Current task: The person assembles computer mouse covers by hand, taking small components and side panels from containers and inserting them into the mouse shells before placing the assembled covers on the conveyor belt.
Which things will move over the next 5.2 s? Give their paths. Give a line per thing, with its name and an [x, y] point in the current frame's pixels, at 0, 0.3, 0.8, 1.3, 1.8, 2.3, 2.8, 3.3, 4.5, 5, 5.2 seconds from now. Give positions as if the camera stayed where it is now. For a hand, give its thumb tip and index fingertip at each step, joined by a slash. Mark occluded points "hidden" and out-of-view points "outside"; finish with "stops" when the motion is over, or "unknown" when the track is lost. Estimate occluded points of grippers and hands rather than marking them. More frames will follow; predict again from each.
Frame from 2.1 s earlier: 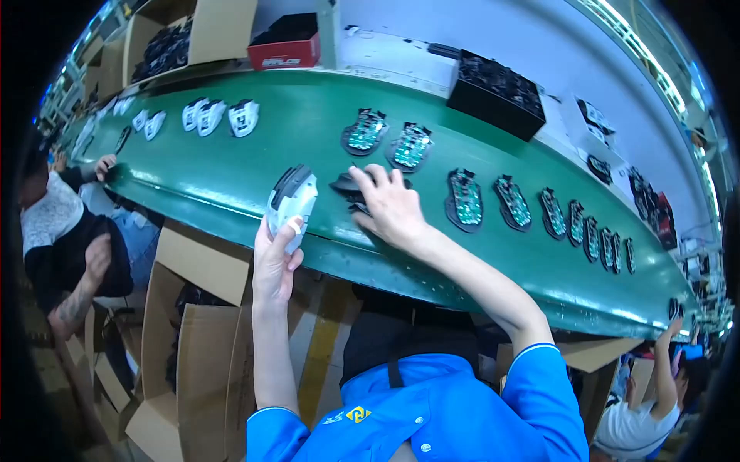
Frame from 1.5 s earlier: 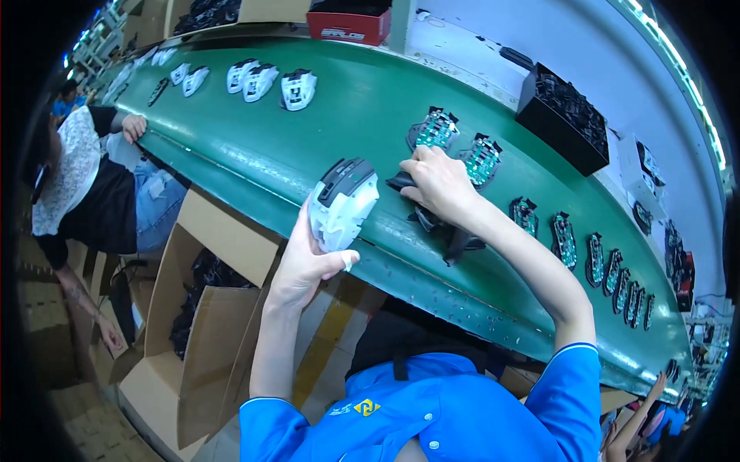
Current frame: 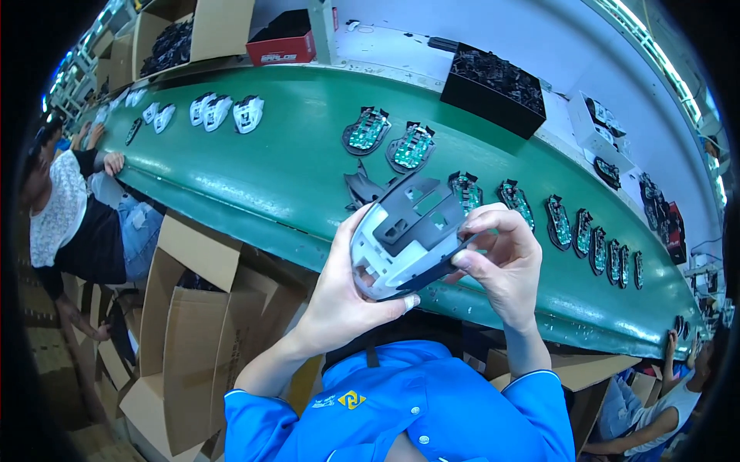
white and black mouse shell: [407, 237] [414, 250] [426, 266] [423, 278] [406, 283] [345, 191] [326, 171] [358, 178] [392, 266] [393, 244] [388, 238]
black side panel: [430, 273] [438, 277] [448, 293] [432, 311] [415, 311] hidden hidden hidden hidden hidden hidden
small black plastic component: hidden hidden hidden hidden hidden hidden [491, 62] [488, 41] [397, 242] [392, 231] [385, 225]
left hand: [412, 302]/[371, 202] [415, 309]/[380, 217] [417, 316]/[408, 234] [418, 326]/[410, 241] [385, 264]/[384, 251] [326, 175]/[366, 170] [304, 154]/[350, 146] [331, 143]/[372, 145] [387, 267]/[408, 229] [384, 242]/[392, 215] [373, 234]/[376, 206]
right hand: [453, 261]/[466, 227] [452, 272]/[473, 202] [471, 297]/[431, 205] [442, 328]/[435, 227] [430, 314]/[423, 233] [502, 89]/[503, 78] [492, 65]/[489, 58] [497, 43]/[500, 44] [424, 276]/[429, 262] [394, 248]/[408, 204] [385, 247]/[402, 194]

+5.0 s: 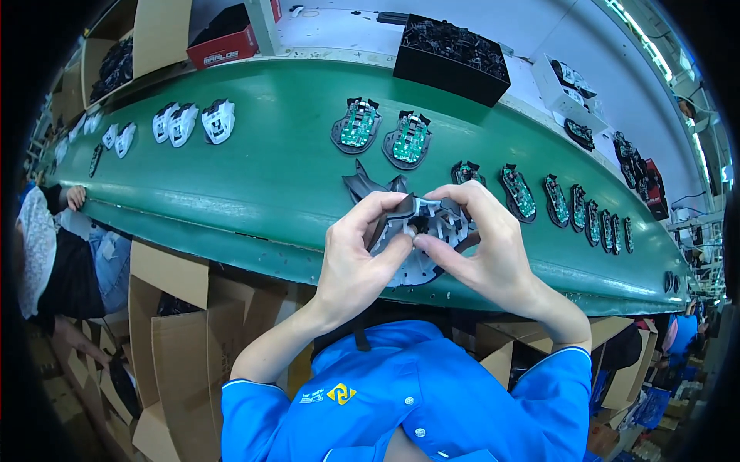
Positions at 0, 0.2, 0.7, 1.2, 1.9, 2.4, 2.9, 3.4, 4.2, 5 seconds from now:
white and black mouse shell: [416, 237] [411, 231] [412, 236] [420, 239] [512, 149] [512, 143] stops
white and black mouse shell: [219, 121] [219, 121] [219, 121] [219, 121] [219, 121] [240, 106] [307, 188] [349, 230] [323, 234] [318, 247]
black side panel: hidden hidden hidden hidden hidden [419, 226] [420, 229] [345, 256] [361, 272] [356, 277]
left hand: [410, 236]/[412, 208] [396, 230]/[396, 200] [397, 247]/[394, 194] [395, 257]/[386, 206] [202, 153]/[184, 152] [249, 116]/[231, 112] [307, 209]/[301, 178] [340, 296]/[353, 202] [345, 307]/[315, 204] [335, 312]/[301, 216]
right hand: [424, 242]/[435, 195] [415, 241]/[428, 185] [411, 249]/[445, 179] [413, 256]/[455, 188] [523, 175]/[516, 136] [417, 223]/[428, 195] [435, 206]/[438, 201] [382, 267]/[338, 212] [384, 277]/[388, 221] [367, 279]/[383, 226]

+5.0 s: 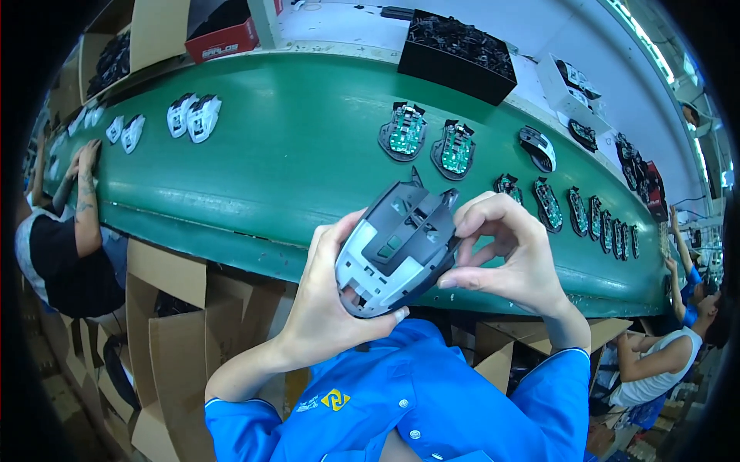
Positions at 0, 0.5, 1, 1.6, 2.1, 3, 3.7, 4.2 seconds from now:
white and black mouse shell: [397, 249] [412, 272] [397, 263] [322, 180] [302, 153] [345, 224] [333, 227] [327, 229]
black side panel: [428, 278] [428, 308] [412, 294] hidden hidden hidden hidden hidden
small black plastic component: hidden hidden hidden hidden [461, 42] [345, 216] [348, 218] [342, 217]
left hand: [400, 314]/[360, 215] [402, 332]/[390, 232] [393, 317]/[382, 227] [277, 179]/[340, 187] [270, 164]/[331, 155] [332, 246]/[338, 192] [340, 226]/[352, 193] [332, 230]/[336, 194]
right hand: [444, 281]/[459, 229] [441, 321]/[405, 206] [424, 312]/[399, 204] [450, 53]/[453, 40] [464, 43]/[467, 43] [369, 251]/[361, 225] [387, 234]/[363, 165] [360, 234]/[355, 164]

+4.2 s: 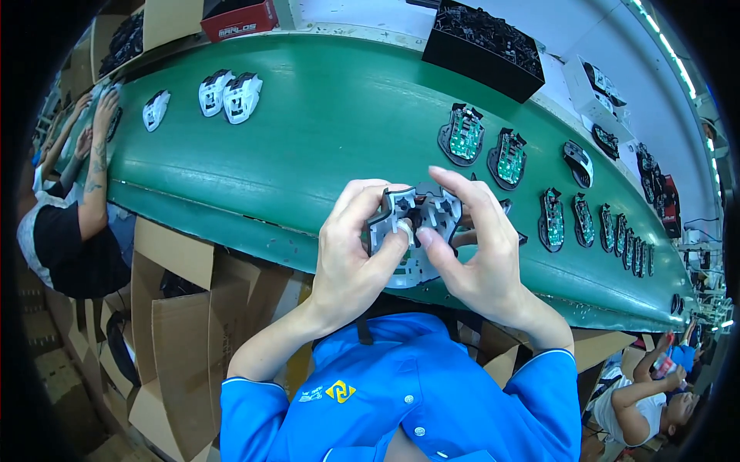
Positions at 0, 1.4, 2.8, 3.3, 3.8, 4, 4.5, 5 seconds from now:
white and black mouse shell: [413, 234] [386, 253] [394, 242] [414, 124] [389, 87] stops
white and black mouse shell: [242, 97] [242, 97] [242, 97] [242, 97] [256, 89] [278, 98] [318, 186] [349, 191]
small black plastic component: [413, 218] [394, 241] [394, 230] [418, 114] hidden hidden hidden hidden
left hand: [400, 230]/[406, 194] [384, 246]/[390, 217] [381, 260]/[367, 200] [311, 189]/[286, 98] [270, 99]/[232, 91] [282, 114]/[257, 87] [292, 181]/[330, 182] [341, 252]/[345, 171]
right hand: [428, 236]/[435, 168] [407, 263]/[423, 183] [402, 253]/[425, 191] [427, 132]/[426, 85] [508, 177]/[505, 150] [513, 262]/[520, 239] [501, 254]/[507, 216] [525, 267]/[528, 248]

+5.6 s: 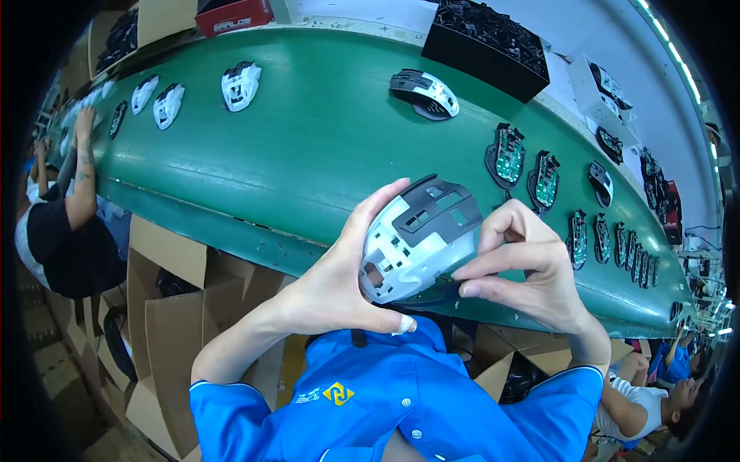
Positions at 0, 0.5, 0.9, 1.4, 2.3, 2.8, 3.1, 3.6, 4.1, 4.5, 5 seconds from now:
white and black mouse shell: [419, 239] [404, 237] [400, 251] [390, 254] [388, 272] [376, 269] [347, 220] [254, 161] [249, 156] [270, 168] [312, 225]
black side panel: [434, 293] [416, 287] [419, 290] [417, 290] [405, 308] [401, 307] [351, 246] hidden hidden hidden hidden
small black plastic component: hidden hidden hidden hidden hidden hidden hidden hidden [469, 9] [474, 4] [305, 231]
left hand: [411, 323]/[400, 182] [398, 311]/[381, 186] [395, 318]/[380, 209] [383, 322]/[366, 213] [372, 328]/[372, 228] [365, 314]/[365, 233] [324, 240]/[355, 206] [223, 158]/[280, 144] [215, 152]/[271, 139] [229, 153]/[279, 141] [286, 208]/[337, 224]
right hand: [464, 297]/[460, 272] [434, 296]/[432, 267] [441, 290]/[448, 234] [429, 285]/[452, 241] [417, 328]/[395, 187] [381, 330]/[385, 196] [379, 239]/[371, 158] [480, 10]/[490, 3] [469, 9]/[483, 14] outside/[480, 9] [335, 238]/[332, 224]

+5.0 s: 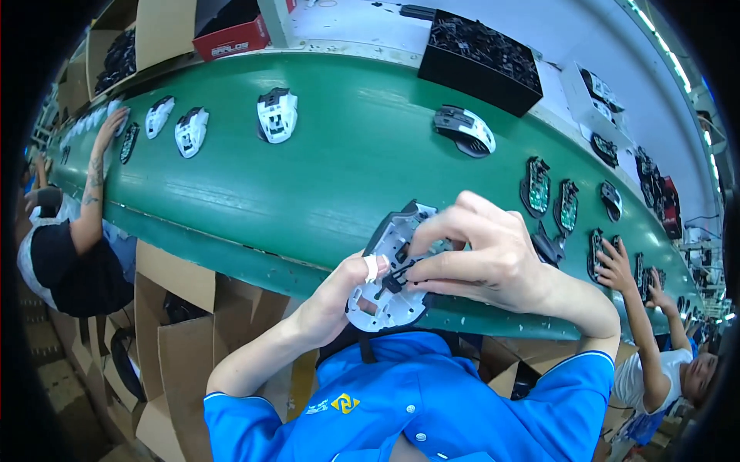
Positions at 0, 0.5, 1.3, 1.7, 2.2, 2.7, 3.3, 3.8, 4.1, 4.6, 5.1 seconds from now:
white and black mouse shell: [393, 268] [410, 295] [404, 263] [409, 278] [397, 277] [428, 167] [435, 164] stops
white and black mouse shell: [276, 115] [276, 115] [276, 115] [276, 115] [276, 115] [280, 120] [277, 133] [277, 214] [314, 230] [359, 257] [358, 271]
black side panel: hidden hidden hidden hidden hidden hidden hidden [346, 215] [385, 244] [377, 293] [379, 306]
pile of black side panels: [548, 246] [548, 246] [548, 246] [548, 246] [548, 246] [548, 246] [433, 238] [344, 199] stops
small black plastic component: [398, 277] [420, 284] [403, 260] [404, 274] [389, 272] hidden hidden hidden hidden hidden hidden
left hand: [377, 257]/[411, 264] [407, 309]/[418, 261] [385, 261]/[383, 231] [381, 308]/[381, 246] [373, 302]/[357, 236] [279, 122]/[242, 114] [273, 138]/[272, 131] [276, 234]/[280, 203] [312, 315]/[293, 182] [358, 340]/[322, 197] [359, 342]/[330, 235]
right hand: [425, 281]/[426, 271] [451, 305]/[442, 294] [403, 284]/[436, 204] [413, 291]/[433, 229] [405, 287]/[408, 214] [451, 225]/[445, 184] [430, 266]/[434, 227] [354, 237]/[358, 219] [397, 197]/[379, 192] [405, 274]/[395, 248] [396, 297]/[406, 254]

